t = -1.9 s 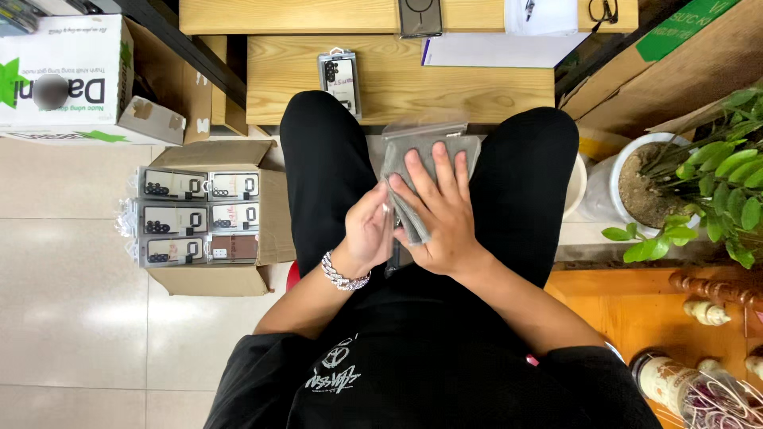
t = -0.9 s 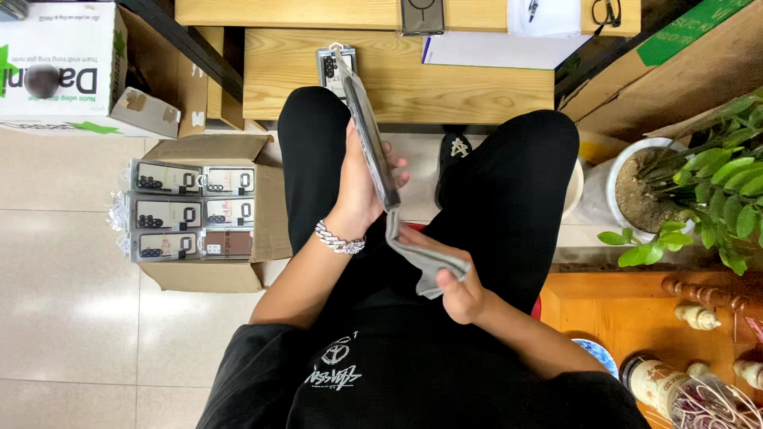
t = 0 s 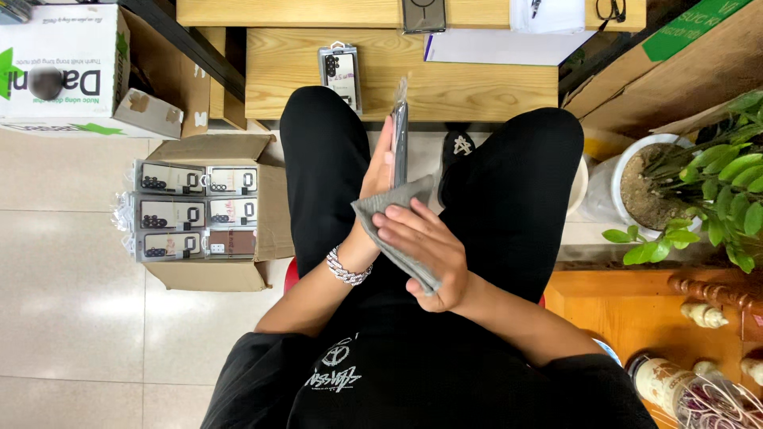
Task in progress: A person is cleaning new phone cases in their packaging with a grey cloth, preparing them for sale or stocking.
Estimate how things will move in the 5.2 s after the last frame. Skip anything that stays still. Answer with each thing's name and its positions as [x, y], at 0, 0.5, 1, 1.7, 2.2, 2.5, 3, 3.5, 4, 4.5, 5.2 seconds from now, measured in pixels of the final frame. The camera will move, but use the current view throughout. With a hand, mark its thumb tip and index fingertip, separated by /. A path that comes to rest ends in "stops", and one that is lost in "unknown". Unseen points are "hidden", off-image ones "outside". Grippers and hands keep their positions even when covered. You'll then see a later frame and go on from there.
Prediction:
smoky phone case in a clear plastic bag: [399, 153] [372, 151] [414, 176] [371, 136] [384, 143] [366, 140] [391, 141] [373, 138] [425, 188] [423, 181] [430, 203]
grey cleaning cloth: [396, 226] [449, 238] [438, 189] [396, 253] [403, 226] [412, 226] [428, 228] [481, 210] [473, 190] [506, 171] [439, 180]
left hand: [419, 166]/[384, 120] [355, 133]/[368, 114] [406, 159]/[393, 106] [350, 119]/[374, 112] [339, 130]/[405, 121] [315, 146]/[400, 116] [348, 148]/[421, 126] [376, 148]/[366, 122] [428, 205]/[422, 174] [416, 193]/[415, 153] [425, 194]/[438, 164]
right hand: [407, 296]/[377, 231] [505, 236]/[505, 229] [456, 223]/[420, 166] [426, 298]/[380, 251] [393, 286]/[375, 227] [404, 280]/[388, 230] [422, 271]/[404, 230] [476, 222]/[479, 198] [472, 208]/[473, 160] [532, 158]/[533, 141] [437, 232]/[423, 164]

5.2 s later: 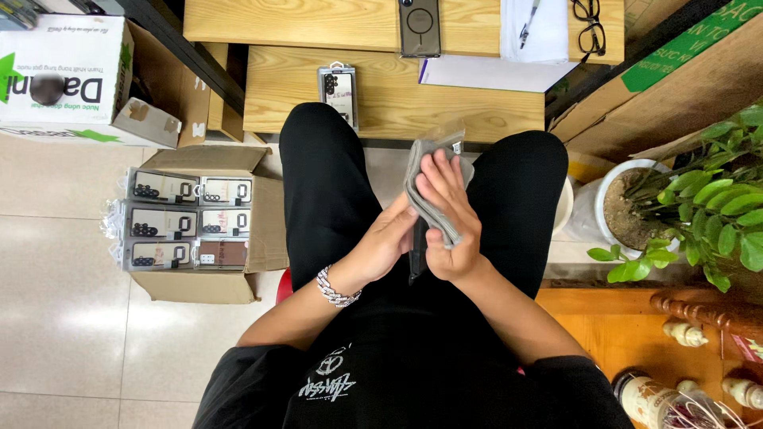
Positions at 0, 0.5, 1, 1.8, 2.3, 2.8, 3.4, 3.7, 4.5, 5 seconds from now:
smoky phone case in a clear plastic bag: [423, 214] [428, 206] [408, 161] [423, 221] [416, 196] [411, 204] [374, 171] [404, 182] [367, 168] [375, 177]
grey cleaning cloth: [434, 191] [430, 206] [431, 225] [501, 187] [484, 190] [457, 189] [424, 218] [467, 182] [422, 220] [461, 193]
left hand: [419, 206]/[431, 178] [393, 198]/[422, 174] [357, 142]/[376, 139] [323, 168]/[398, 168] [417, 185]/[410, 163] [408, 182]/[406, 164] [358, 149]/[353, 135] [398, 172]/[393, 145] [345, 140]/[340, 128] [367, 156]/[354, 136]
right hand: [431, 239]/[418, 175] [413, 256]/[397, 208] [412, 268]/[402, 234] [475, 179]/[479, 162] [491, 185]/[480, 155] [447, 186]/[428, 171] [433, 205]/[418, 212] [474, 190]/[457, 146] [408, 212]/[404, 193] [476, 189]/[467, 180]

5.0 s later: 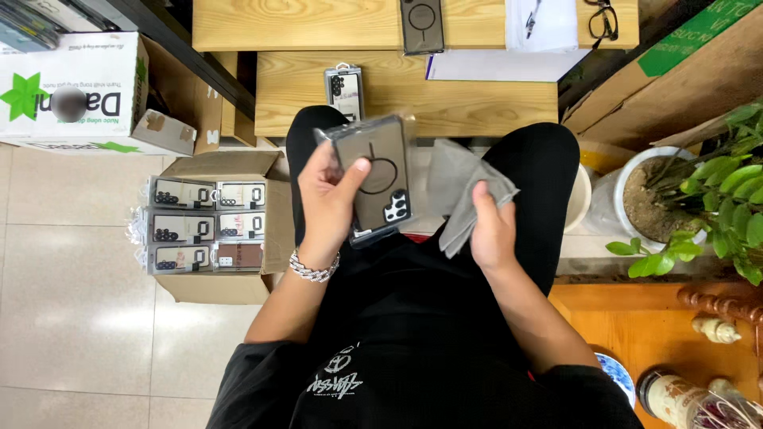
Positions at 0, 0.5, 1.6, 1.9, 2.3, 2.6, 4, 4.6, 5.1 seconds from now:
smoky phone case in a clear plastic bag: [376, 179] [408, 194] [409, 164] [430, 181] [433, 206] [386, 172] [417, 188] [430, 195] [398, 155]
grey cleaning cloth: [465, 191] [449, 195] [421, 202] [426, 184] [449, 152] [484, 155] [488, 158] [437, 182] [406, 229]
left hand: [367, 158]/[353, 140] [411, 204]/[412, 186] [376, 167]/[390, 134] [379, 173]/[421, 164] [431, 238]/[426, 169] [377, 205]/[371, 139] [398, 206]/[402, 156] [396, 217]/[423, 174] [380, 192]/[371, 130]
right hand: [480, 186]/[472, 177] [434, 198]/[427, 174] [390, 256]/[380, 215] [393, 236]/[383, 189] [441, 168]/[438, 117] [538, 122]/[490, 114] [509, 160]/[494, 144] [396, 228]/[390, 171] [379, 275]/[358, 237]

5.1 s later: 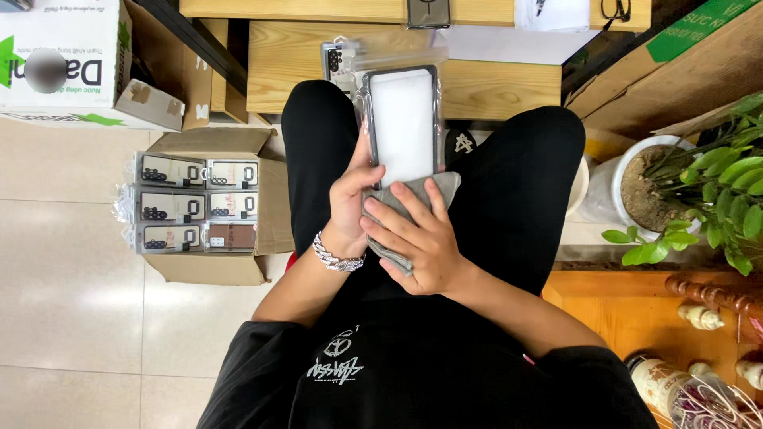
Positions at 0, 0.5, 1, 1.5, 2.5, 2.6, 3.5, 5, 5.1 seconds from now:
smoky phone case in a clear plastic bag: [403, 137] [373, 126] [421, 161] [382, 125] [412, 192] [403, 178] [384, 149] [338, 111] [340, 107]
grey cleaning cloth: [409, 214] [481, 180] [420, 165] [401, 201] [441, 134] [435, 143] [480, 175] [449, 194] [458, 186]
left hand: [384, 175]/[375, 109] [361, 136]/[339, 87] [370, 163]/[391, 131] [365, 125]/[365, 85] [416, 209]/[416, 152] [401, 181]/[401, 129] [355, 139]/[358, 100] [299, 97]/[315, 71] [325, 115]/[311, 89]
right hand: [381, 261]/[360, 222] [523, 169]/[508, 155] [393, 216]/[379, 165] [389, 255]/[366, 221] [424, 173]/[429, 121] [415, 183]/[416, 136] [500, 187]/[488, 163] [477, 194]/[476, 174] [472, 197]/[466, 175]

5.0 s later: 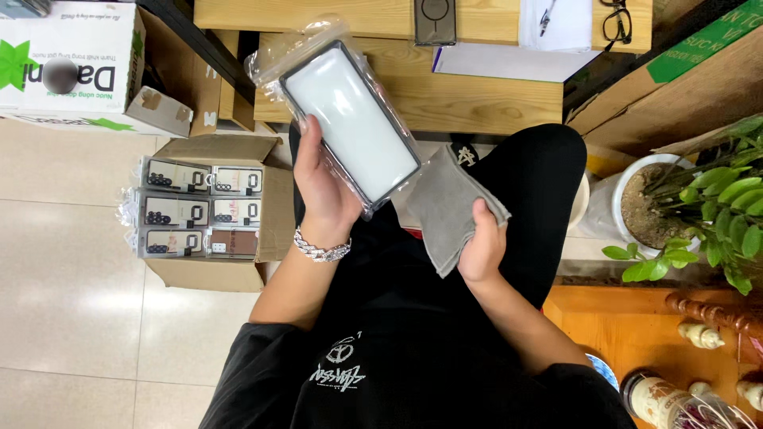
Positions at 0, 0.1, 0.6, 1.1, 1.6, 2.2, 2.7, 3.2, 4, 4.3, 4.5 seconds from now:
smoky phone case in a clear plastic bag: [349, 123] [351, 119] [358, 111] [383, 133] [415, 169] [420, 197] [414, 205] [408, 213] [418, 223] [414, 221] [419, 226]
grey cleaning cloth: [453, 206] [463, 198] [414, 231] [488, 195] [459, 175] [474, 186] [423, 206] [477, 181] [459, 183] [497, 173] [474, 174]
left hand: [313, 109]/[328, 85] [337, 127]/[324, 102] [357, 102]/[327, 71] [386, 148]/[363, 120] [414, 178]/[408, 162] [426, 191]/[421, 137] [423, 219]/[426, 220] [419, 186]/[429, 167] [427, 216]/[444, 188] [424, 207]/[436, 163] [429, 208]/[434, 154]
right hand: [481, 207]/[480, 187] [477, 210]/[471, 188] [408, 252]/[403, 217] [508, 200]/[499, 182] [446, 183]/[452, 144] [469, 246]/[458, 172] [401, 257]/[381, 208] [496, 168]/[476, 172] [467, 189]/[449, 163] [514, 176]/[496, 169] [453, 229]/[450, 174]

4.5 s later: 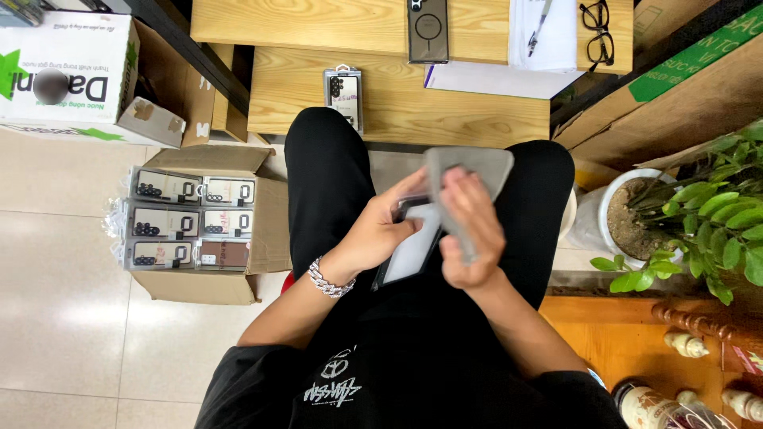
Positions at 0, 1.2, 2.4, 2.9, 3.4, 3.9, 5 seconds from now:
smoky phone case in a clear plastic bag: [411, 241] [409, 260] [412, 264] [403, 239] [405, 238] [407, 237] [412, 232]
grey cleaning cloth: [465, 191] [451, 221] [452, 195] [441, 210] [417, 218] [472, 200] [483, 185]
left hand: [421, 222]/[425, 169] [410, 250]/[417, 192] [407, 258]/[416, 193] [403, 206]/[408, 167] [413, 232]/[423, 194] [413, 228]/[428, 182] [403, 190]/[421, 155]
right hand: [444, 244]/[442, 191] [462, 250]/[439, 220] [470, 196]/[451, 207] [460, 213]/[442, 193] [388, 271]/[375, 218] [486, 187]/[464, 203] [509, 188]/[480, 184]

